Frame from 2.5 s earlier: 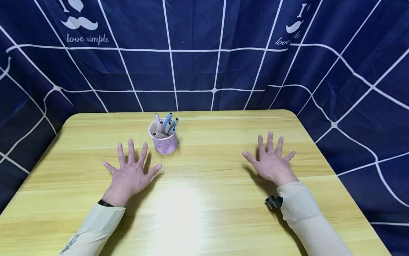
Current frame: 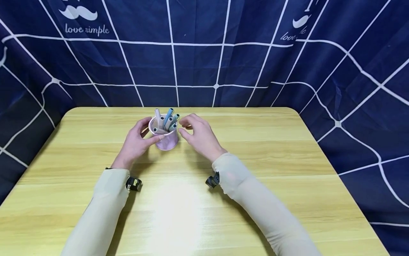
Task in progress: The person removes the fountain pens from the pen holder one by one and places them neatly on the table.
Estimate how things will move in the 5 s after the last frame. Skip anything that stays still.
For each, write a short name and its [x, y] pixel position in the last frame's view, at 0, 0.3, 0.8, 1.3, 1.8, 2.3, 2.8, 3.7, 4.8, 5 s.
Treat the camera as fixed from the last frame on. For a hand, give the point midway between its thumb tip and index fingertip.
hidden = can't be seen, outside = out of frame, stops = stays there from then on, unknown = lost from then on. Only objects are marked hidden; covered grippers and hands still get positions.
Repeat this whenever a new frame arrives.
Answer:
mint green fountain pen: [172, 128] [172, 128] [172, 129] [171, 127] [173, 126] [178, 122] [190, 121] [202, 142] [199, 150] [199, 152]
right hand: [184, 126] [179, 125] [177, 126] [178, 125] [182, 119] [190, 113] [203, 109] [208, 122] [204, 132] [203, 133]

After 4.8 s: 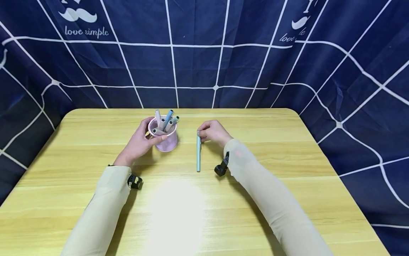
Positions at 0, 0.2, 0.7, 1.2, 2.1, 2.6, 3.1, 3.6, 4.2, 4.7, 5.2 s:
right hand: [203, 133] [203, 134] [203, 137] [204, 137] [204, 127] [196, 121] [185, 118] [182, 118] [181, 117] [182, 116] [184, 108]

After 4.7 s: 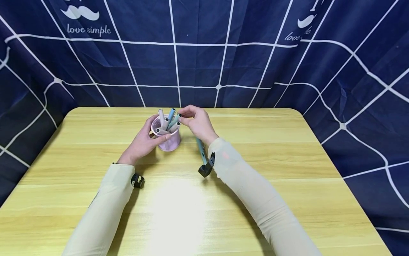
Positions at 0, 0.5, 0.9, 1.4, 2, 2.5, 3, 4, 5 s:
mint green fountain pen: [174, 122] [174, 120] [175, 119] [182, 113] [192, 108] [199, 110] [206, 119] [220, 141] [218, 150]
right hand: [184, 115] [187, 108] [189, 104] [198, 96] [210, 91] [219, 90] [222, 97] [227, 118] [219, 129]

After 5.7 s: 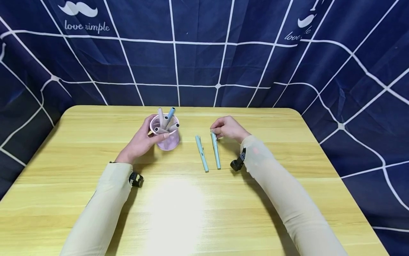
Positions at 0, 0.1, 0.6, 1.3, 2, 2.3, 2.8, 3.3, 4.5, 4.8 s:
right hand: [217, 130] [217, 131] [216, 133] [217, 133] [214, 120] [206, 116] [189, 119] [181, 121] [180, 126] [181, 123]

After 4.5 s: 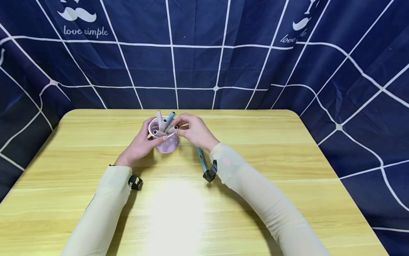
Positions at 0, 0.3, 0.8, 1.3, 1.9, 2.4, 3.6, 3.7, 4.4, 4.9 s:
pale pink fountain pen: [171, 131] [171, 130] [172, 129] [173, 127] [174, 124] [180, 120] [199, 121] [200, 124] [206, 128] [212, 130]
right hand: [178, 128] [179, 125] [182, 122] [185, 116] [189, 111] [198, 106] [216, 107] [216, 108] [221, 111] [228, 111]

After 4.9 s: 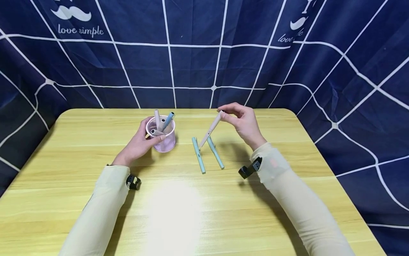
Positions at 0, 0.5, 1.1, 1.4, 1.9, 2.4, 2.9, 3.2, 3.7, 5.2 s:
pale pink fountain pen: [210, 130] [221, 130] [230, 139] [234, 145] [230, 149] [227, 150] [225, 151] [224, 152] [223, 152] hidden
right hand: [225, 111] [235, 111] [241, 119] [241, 124] [232, 128] [228, 132] [227, 134] [227, 134] [229, 129] [184, 120]

